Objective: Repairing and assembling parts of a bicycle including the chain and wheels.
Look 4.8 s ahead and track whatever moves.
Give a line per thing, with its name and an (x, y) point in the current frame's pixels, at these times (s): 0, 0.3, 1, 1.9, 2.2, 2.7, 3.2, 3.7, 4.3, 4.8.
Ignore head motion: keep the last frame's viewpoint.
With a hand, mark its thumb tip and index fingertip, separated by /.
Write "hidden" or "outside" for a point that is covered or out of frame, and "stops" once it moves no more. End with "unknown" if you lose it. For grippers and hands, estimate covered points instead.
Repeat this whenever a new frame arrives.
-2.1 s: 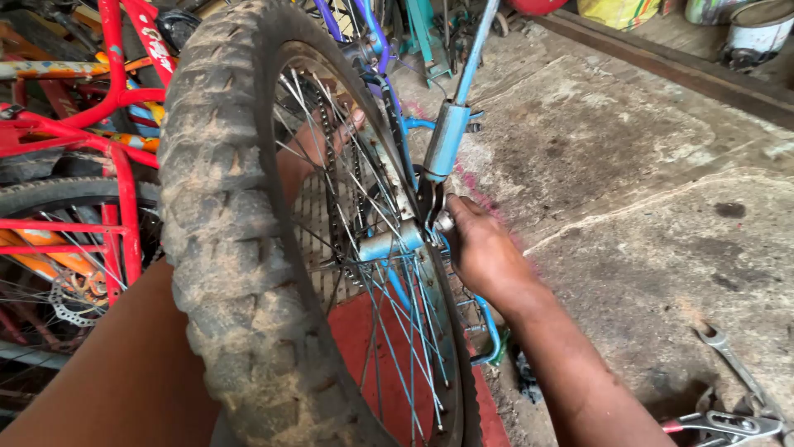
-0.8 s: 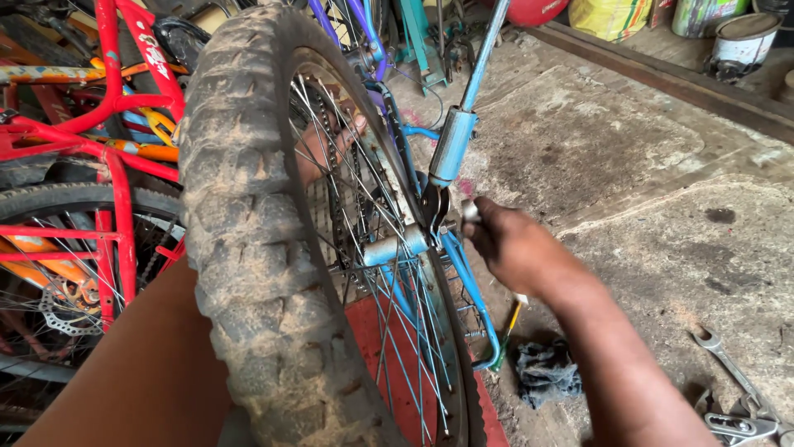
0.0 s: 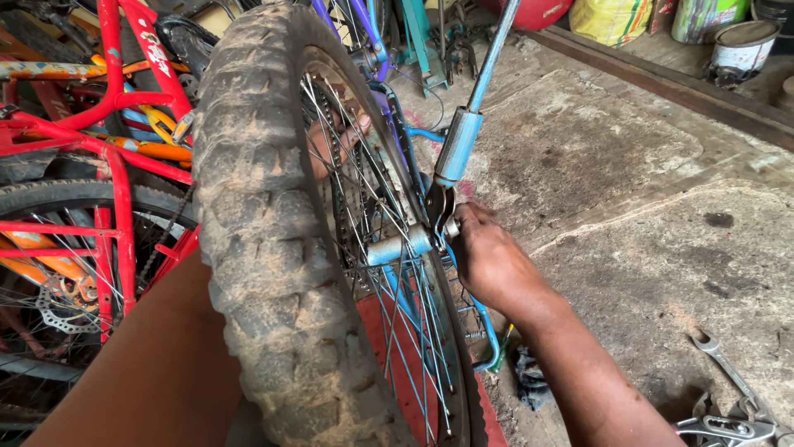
silver wrench: (453, 228) (454, 225) (483, 289) (507, 294) (466, 270) (451, 241) (455, 241) (454, 249) (455, 238) (490, 307)
rear bicycle wheel with muddy knobby tire: (347, 248) (349, 248) (344, 233) (340, 232) (359, 235) (351, 247) (352, 235) (356, 255) stops
left hand: (364, 120)/(353, 134) (363, 111)/(354, 112) (307, 126)/(313, 129) (247, 220)/(273, 216) (268, 163)/(297, 165) (239, 135)/(282, 137) (350, 30)/(335, 29) (341, 49)/(355, 24) (348, 40)/(355, 19) (351, 38)/(355, 16)
right hand: (467, 241)/(462, 206) (478, 240)/(463, 208) (440, 232)/(447, 238) (447, 218)/(445, 211) (443, 234)/(441, 224) (448, 242)/(444, 226) (446, 234)/(450, 255) (445, 251)/(441, 230) (454, 249)/(452, 234) (449, 238)/(443, 255)

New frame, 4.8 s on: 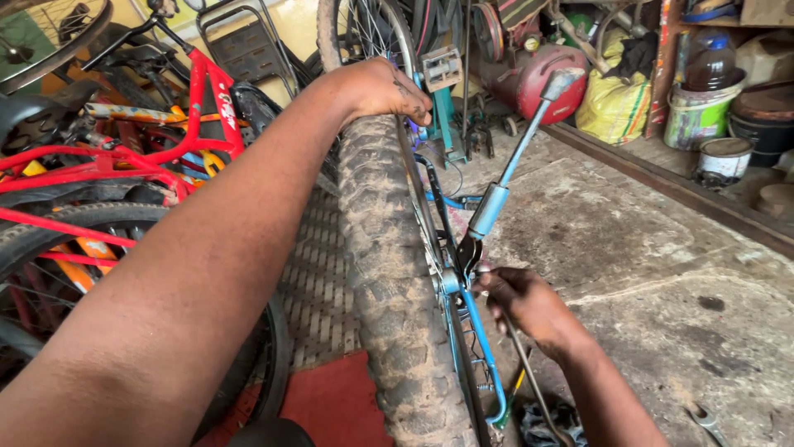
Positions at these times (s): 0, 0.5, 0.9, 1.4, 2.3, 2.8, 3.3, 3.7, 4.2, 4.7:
silver wrench: (516, 341) (489, 283) (494, 284) (489, 289) (485, 295) (483, 299) (483, 300) (487, 293) (522, 345) hidden
rear bicycle wheel with muddy knobby tire: (409, 283) (419, 289) (416, 288) (437, 289) (454, 293) (417, 301) (414, 321) (422, 310) (422, 305) (370, 307)
left hand: (424, 122)/(427, 107) (435, 127)/(438, 119) (441, 126)/(437, 115) (446, 136)/(435, 129) (437, 115)/(422, 120) (437, 108)/(411, 84) (413, 138)/(379, 103) (409, 179)/(385, 130) (402, 180)/(373, 138) (480, 118)/(458, 127)
right hand: (483, 279)/(476, 294) (489, 288)/(489, 273) (494, 290)/(491, 276) (487, 295)/(485, 291) (484, 288)/(477, 286) (480, 300)/(475, 289) (488, 304)/(482, 300) (492, 296)/(488, 292) (498, 308)/(500, 296) (488, 301)/(469, 291)

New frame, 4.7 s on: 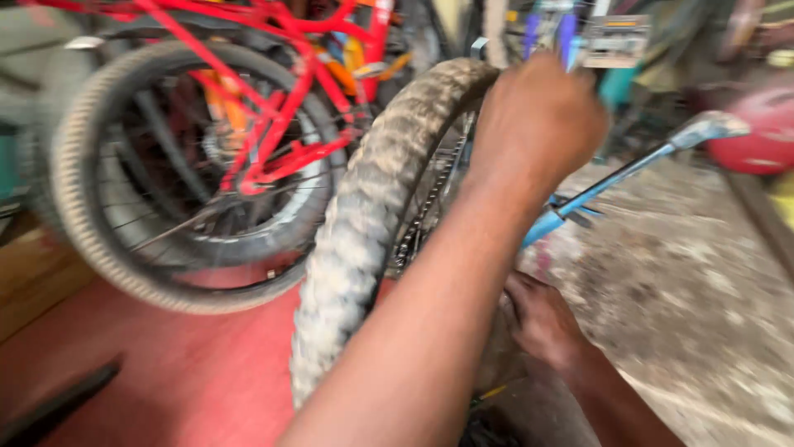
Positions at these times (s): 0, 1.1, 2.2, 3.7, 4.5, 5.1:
silver wrench: hidden (488, 279) (490, 315) (494, 267) (482, 285) (524, 244)
rear bicycle wheel with muddy knobby tire: (397, 236) (371, 248) (373, 249) (374, 245) stops
left hand: (595, 110)/(568, 109) (500, 198)/(481, 180) (504, 194)/(485, 180) (510, 193)/(496, 187) stops
right hand: (501, 297)/(490, 278) (495, 291)/(492, 277) (486, 300)/(484, 305) (497, 288)/(482, 276) (490, 285)/(476, 292) (505, 279)/(490, 266)

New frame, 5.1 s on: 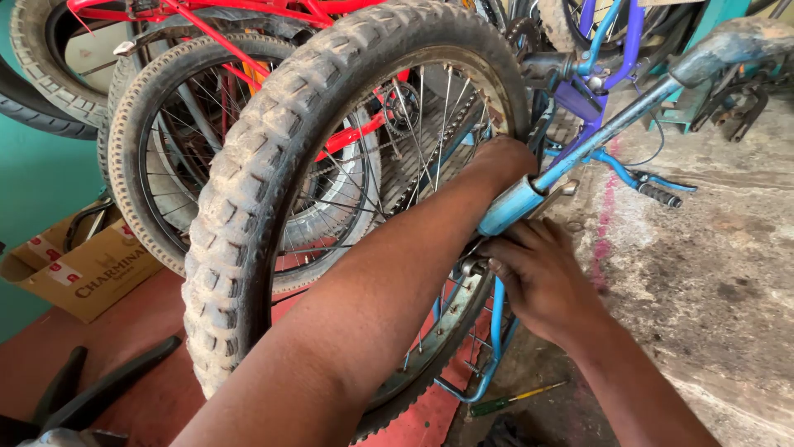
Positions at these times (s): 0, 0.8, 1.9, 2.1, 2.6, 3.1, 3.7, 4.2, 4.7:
silver wrench: (524, 223) (524, 211) (525, 228) (517, 266) (559, 193) (529, 242) (589, 264) (623, 213) (611, 224)
rear bicycle wheel with muddy knobby tire: (362, 223) (360, 220) (361, 218) (358, 222) (353, 224) (351, 226) (377, 250) (309, 296) (264, 294)
left hand: (532, 169)/(519, 163) (529, 166)/(518, 163) (532, 167)/(521, 160) (535, 165)/(524, 157) (533, 175)/(519, 165) (533, 185)/(520, 165) (508, 48)/(487, 44) (291, 148)/(244, 94) (293, 398)/(292, 370)
right hand: (499, 267)/(479, 250) (496, 268)/(475, 251) (494, 256)/(487, 249) (492, 263)/(477, 263) (517, 269)/(485, 246) (496, 266)/(491, 251) (562, 233)/(552, 225) (566, 193)/(596, 168) (559, 228)/(550, 219)

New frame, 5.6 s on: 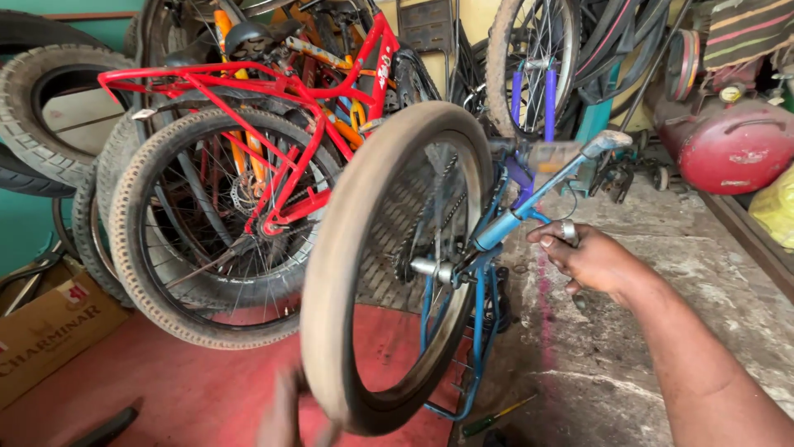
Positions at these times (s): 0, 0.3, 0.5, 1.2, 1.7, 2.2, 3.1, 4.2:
silver wrench: (569, 242) (566, 240) (567, 236) (600, 199) (640, 190) (491, 131) (513, 145) hidden
rear bicycle wheel with muddy knobby tire: (403, 266) (403, 266) (402, 265) (441, 259) (461, 226) (453, 226) (490, 217) (637, 407)
grey bicycle pedal: hidden hidden hidden hidden (444, 106) (444, 106) (444, 106) (452, 172)
right hand: (543, 243)/(531, 245) (542, 243)/(528, 241) (538, 239)/(526, 237) (570, 180)/(570, 192) (609, 187)/(635, 197) (459, 129)/(502, 107) (474, 159)/(513, 132) outside

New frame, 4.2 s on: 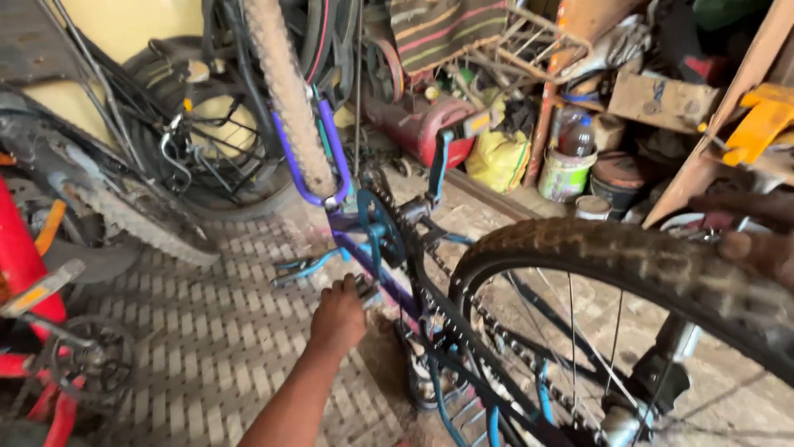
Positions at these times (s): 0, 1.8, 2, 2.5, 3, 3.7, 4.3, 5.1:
silver wrench: hidden outside outside outside outside outside (491, 360) (459, 366)
rear bicycle wheel with muddy knobby tire: (627, 385) outside stops
grey bicycle pedal: (360, 289) (344, 236) stops
left hand: (353, 312)/(347, 274) (424, 275)/(456, 300) (424, 277)/(458, 303) (427, 277)/(463, 301) (442, 292)/(465, 304) (442, 297)/(460, 307) (459, 293)/(480, 305) (442, 305)/(450, 300)
right hand: (759, 226)/(748, 202) outside/(643, 364) outside outside outside outside (521, 428)/(520, 419) outside

